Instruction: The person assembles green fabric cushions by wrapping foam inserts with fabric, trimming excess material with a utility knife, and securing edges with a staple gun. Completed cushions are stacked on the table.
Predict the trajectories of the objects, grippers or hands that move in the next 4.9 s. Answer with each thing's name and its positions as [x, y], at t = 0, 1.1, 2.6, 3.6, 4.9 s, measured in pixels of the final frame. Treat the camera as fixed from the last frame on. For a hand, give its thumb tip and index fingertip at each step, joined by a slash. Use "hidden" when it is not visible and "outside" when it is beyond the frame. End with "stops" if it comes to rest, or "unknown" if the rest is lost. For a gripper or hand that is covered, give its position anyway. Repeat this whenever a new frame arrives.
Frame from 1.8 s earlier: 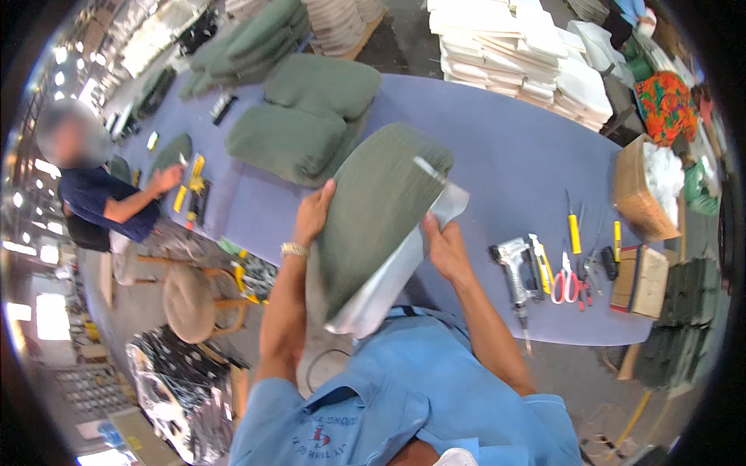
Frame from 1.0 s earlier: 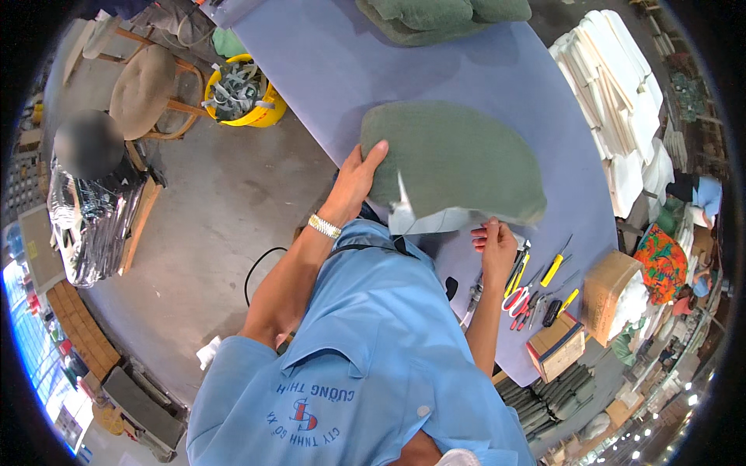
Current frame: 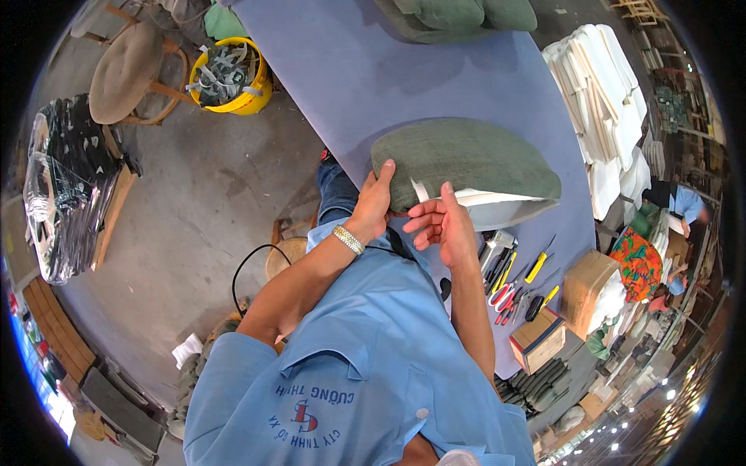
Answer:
green cushion with open cover: [466, 172] [483, 136] [494, 122] [491, 121] [487, 125]
left hand: [389, 158]/[397, 164] [376, 143]/[377, 120] [378, 98]/[394, 78] [374, 87]/[392, 75] [383, 120]/[402, 96]
right hand: [448, 183]/[413, 213] [396, 114]/[387, 134] [404, 77]/[393, 96] [402, 79]/[384, 96] [418, 114]/[396, 129]

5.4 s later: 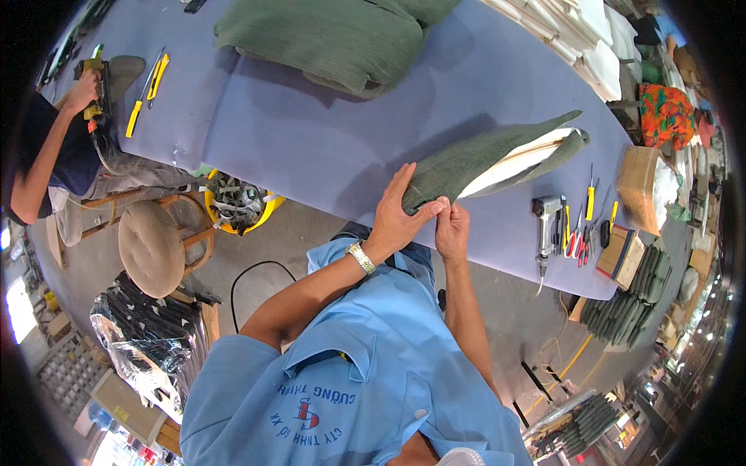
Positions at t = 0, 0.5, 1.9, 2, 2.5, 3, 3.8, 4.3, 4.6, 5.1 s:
green cushion with open cover: [492, 162] [496, 159] [499, 171] [498, 170] [504, 169] [499, 155] [501, 159] [500, 158] [498, 155] [494, 181]
silver pneumatic staple gun: [548, 224] [548, 224] [473, 246] [472, 246] [431, 235] [417, 214] [445, 233] [441, 233] [440, 236] [513, 262]
left hand: [438, 206]/[410, 167] [421, 199]/[409, 165] [434, 216]/[430, 174] [433, 217]/[430, 175] [433, 223]/[419, 171] [409, 209]/[401, 163] [407, 205]/[416, 171] [403, 206]/[416, 174] [401, 209]/[411, 173] [425, 232]/[409, 179]
right hand: [441, 199]/[430, 212] [428, 198]/[412, 206] [455, 263]/[464, 248] [454, 262]/[464, 244] [431, 260]/[440, 222] [419, 236]/[428, 208] [426, 248]/[441, 224] [426, 249]/[437, 222] [426, 254]/[436, 222] [499, 276]/[508, 262]

